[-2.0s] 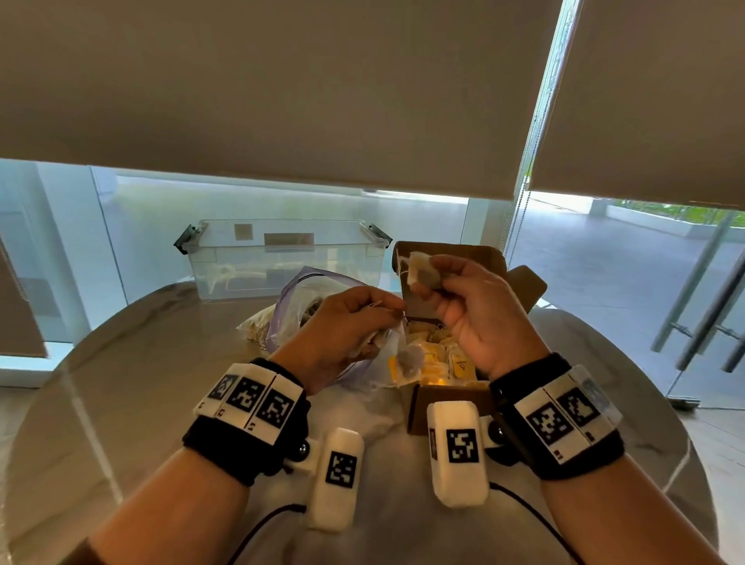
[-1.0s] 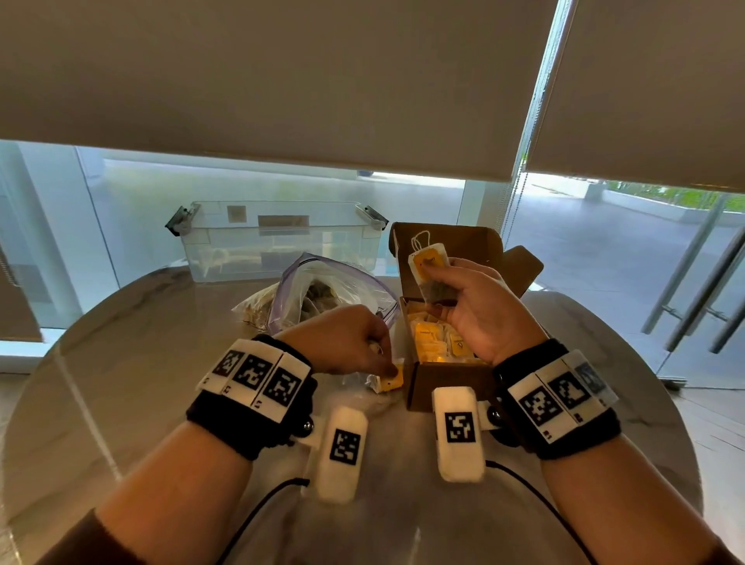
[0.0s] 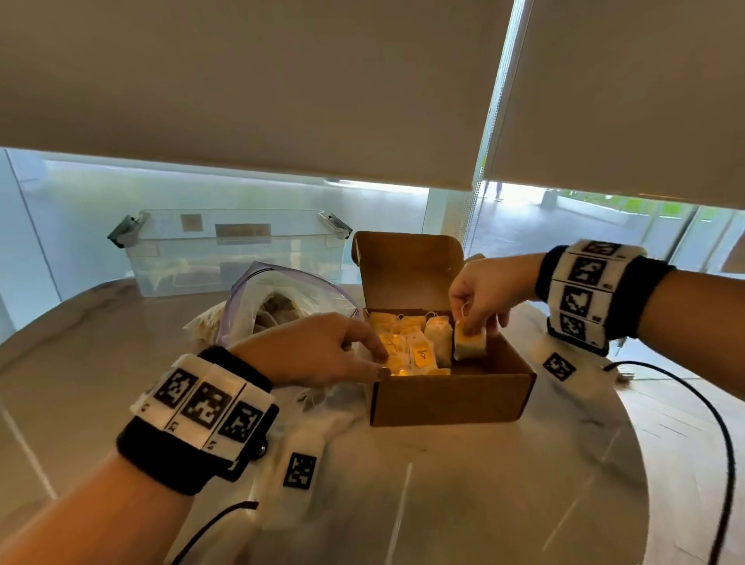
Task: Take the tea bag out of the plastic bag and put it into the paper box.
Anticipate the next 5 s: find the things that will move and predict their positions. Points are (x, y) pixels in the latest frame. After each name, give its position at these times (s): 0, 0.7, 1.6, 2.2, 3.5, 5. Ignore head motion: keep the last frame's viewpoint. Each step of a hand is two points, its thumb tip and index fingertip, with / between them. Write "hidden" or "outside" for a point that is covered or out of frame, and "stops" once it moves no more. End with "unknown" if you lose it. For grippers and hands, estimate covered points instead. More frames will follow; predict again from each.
tea bag with yellow tag: (469, 339) (445, 346) (444, 347) (439, 347) (433, 350) hidden
tea bag with yellow tag: hidden hidden hidden hidden (396, 282) (428, 353)
left hand: (396, 364)/(396, 353) (390, 366)/(393, 364) (390, 369)/(390, 368) (385, 367)/(388, 367) (367, 280)/(381, 276) (380, 360)/(370, 350)
right hand: (461, 328)/(459, 323) (442, 344)/(435, 332) (454, 336)/(447, 344) (451, 339)/(446, 338) (396, 295)/(389, 277) (431, 352)/(428, 351)

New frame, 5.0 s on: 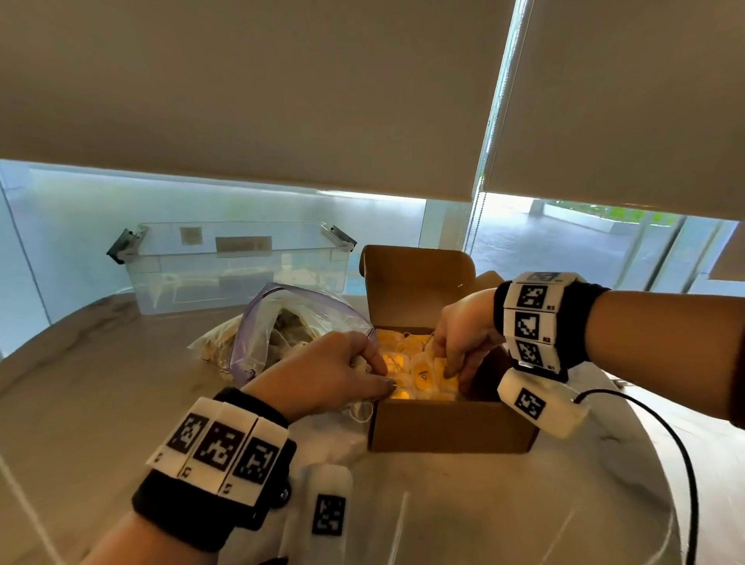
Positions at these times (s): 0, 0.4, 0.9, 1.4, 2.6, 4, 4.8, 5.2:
tea bag with yellow tag: hidden hidden (352, 341) (356, 336) (393, 272) (363, 291) (426, 276) (375, 304)
left hand: (399, 381)/(388, 370) (400, 348)/(390, 362) (356, 283)/(376, 293) (354, 280)/(366, 276) (350, 273)/(371, 303) (341, 272)/(357, 297) (375, 322)/(377, 329) (369, 301)/(360, 277)
right hand: (447, 369)/(442, 369) (461, 372)/(457, 358) (440, 336)/(433, 338) (366, 319)/(361, 306) (414, 272)/(407, 262) (351, 282)/(383, 255) (434, 265)/(434, 257) (375, 299)/(369, 302)

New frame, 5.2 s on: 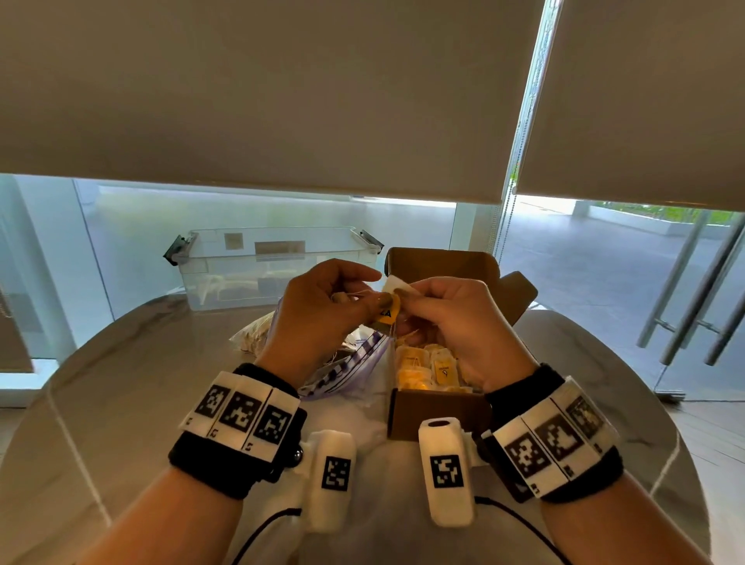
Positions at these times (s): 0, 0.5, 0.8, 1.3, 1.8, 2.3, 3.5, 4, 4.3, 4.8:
tea bag with yellow tag: (393, 298) (411, 312) (484, 330) (472, 377) (460, 376) (465, 375) hidden hidden hidden hidden
tea bag with yellow tag: hidden hidden hidden hidden hidden hidden (361, 320) (405, 280) (409, 287) (469, 269)
left hand: (388, 295)/(379, 273) (378, 281)/(378, 272) (409, 356)/(393, 325) (412, 366)/(396, 332) (406, 365)/(397, 333) (407, 365)/(398, 335) (359, 271)/(385, 290) (349, 266)/(369, 287) (375, 284)/(381, 295) (362, 294)/(369, 289)
right hand: (394, 294)/(389, 297) (416, 319)/(411, 310) (485, 330)/(488, 325) (481, 390)/(474, 379) (465, 384)/(460, 374) (471, 371)/(470, 364) (360, 310)/(358, 310) (422, 286)/(414, 268) (430, 285)/(420, 266) (494, 267)/(489, 247)

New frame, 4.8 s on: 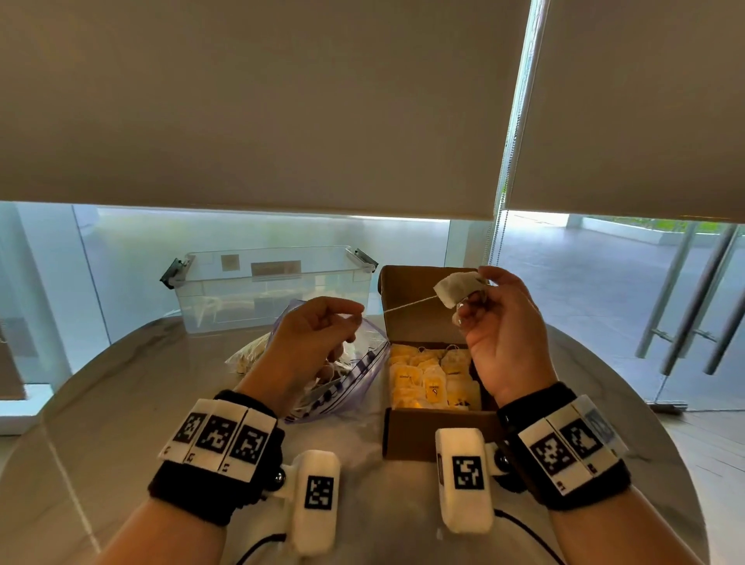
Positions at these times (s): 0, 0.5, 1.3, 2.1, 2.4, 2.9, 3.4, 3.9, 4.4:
tea bag with yellow tag: (459, 289) (451, 287) (406, 305) (384, 309) (370, 313) (399, 314) (417, 318) (482, 399) (457, 392)
left hand: (355, 315)/(362, 310) (332, 285)/(347, 306) (354, 292)/(374, 296) (373, 299)/(373, 300) (366, 298)/(362, 289) (393, 322)/(383, 301) (389, 326)/(388, 324) (396, 384)/(387, 380) (395, 380)/(389, 377)
right hand: (484, 286)/(478, 266) (470, 287)/(458, 274) (410, 313)/(402, 300) (379, 319)/(389, 310) (381, 326)/(377, 302) (405, 311)/(405, 297) (424, 312)/(424, 306) (485, 402)/(486, 401) (457, 402)/(451, 388)

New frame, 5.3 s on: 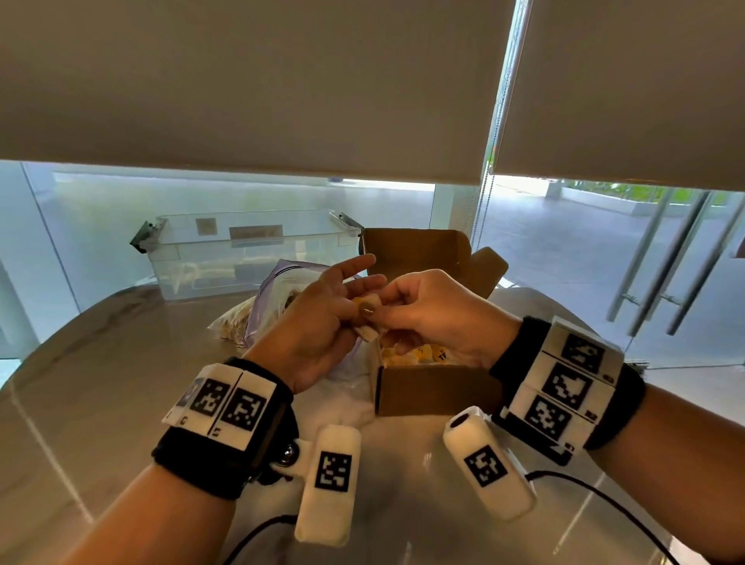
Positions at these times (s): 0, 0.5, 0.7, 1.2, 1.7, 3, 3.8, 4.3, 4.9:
tea bag with yellow tag: (368, 319) (377, 316) (382, 316) (396, 290) (485, 332) hidden hidden hidden hidden
clear plastic zip bag with purple seal: (289, 309) (289, 309) (289, 309) (289, 309) (289, 309) (297, 322) (259, 320) (269, 318) (279, 329)
left hand: (365, 317)/(380, 259) (363, 267)/(387, 269) (378, 277)/(405, 283) (390, 288)/(388, 259) (388, 349)/(386, 332) (290, 329)/(303, 316) (266, 342)/(267, 287) (273, 345)/(265, 276) (272, 325)/(285, 275)
right hand: (360, 308)/(362, 311) (383, 298)/(380, 293) (390, 293)/(387, 291) (388, 293)/(386, 297) (483, 331)/(481, 323) (333, 288)/(330, 283) (256, 346)/(258, 308) (270, 327)/(278, 318) (293, 280)/(296, 262)

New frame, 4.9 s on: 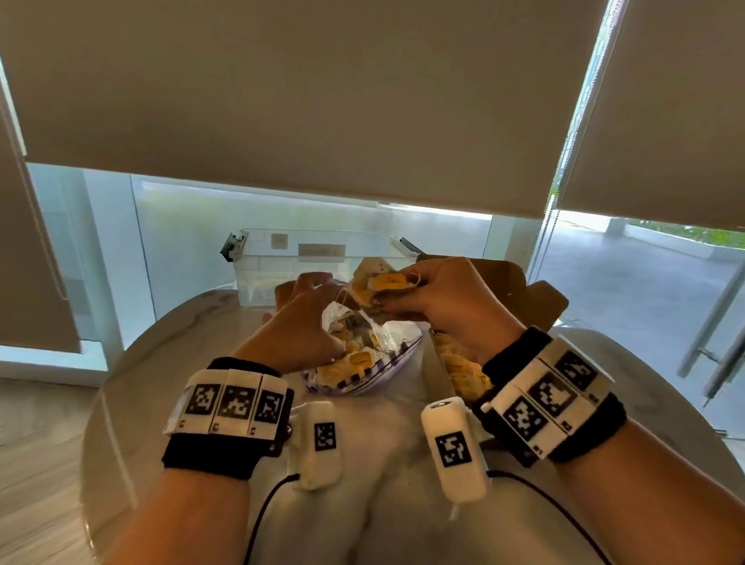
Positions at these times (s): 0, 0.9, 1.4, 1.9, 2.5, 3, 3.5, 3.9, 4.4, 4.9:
tea bag with yellow tag: (384, 283) (471, 298) (485, 315) (507, 314) (485, 308) (567, 337) (565, 384) (552, 391) (519, 389) (534, 391)
tea bag with yellow tag: hidden hidden (440, 318) hidden hidden hidden hidden hidden hidden (481, 327)
clear plastic zip bag with purple seal: (355, 346) (358, 331) stops
left hand: (345, 341)/(363, 295) (452, 288)/(469, 294) (436, 304)/(444, 292) (491, 304)/(494, 321) (471, 302)/(468, 313) (491, 336)/(480, 356) (533, 388)/(510, 374) (517, 375)/(506, 375) (527, 355)/(504, 346) (490, 304)/(510, 310)
right hand: (375, 302)/(377, 284) (455, 303)/(474, 273) (493, 301)/(494, 288) (482, 322)/(491, 292) (495, 282)/(470, 298) (561, 340)/(559, 329) (549, 385)/(558, 381) (553, 393)/(545, 390) (522, 398)/(510, 390) (507, 308)/(512, 318)

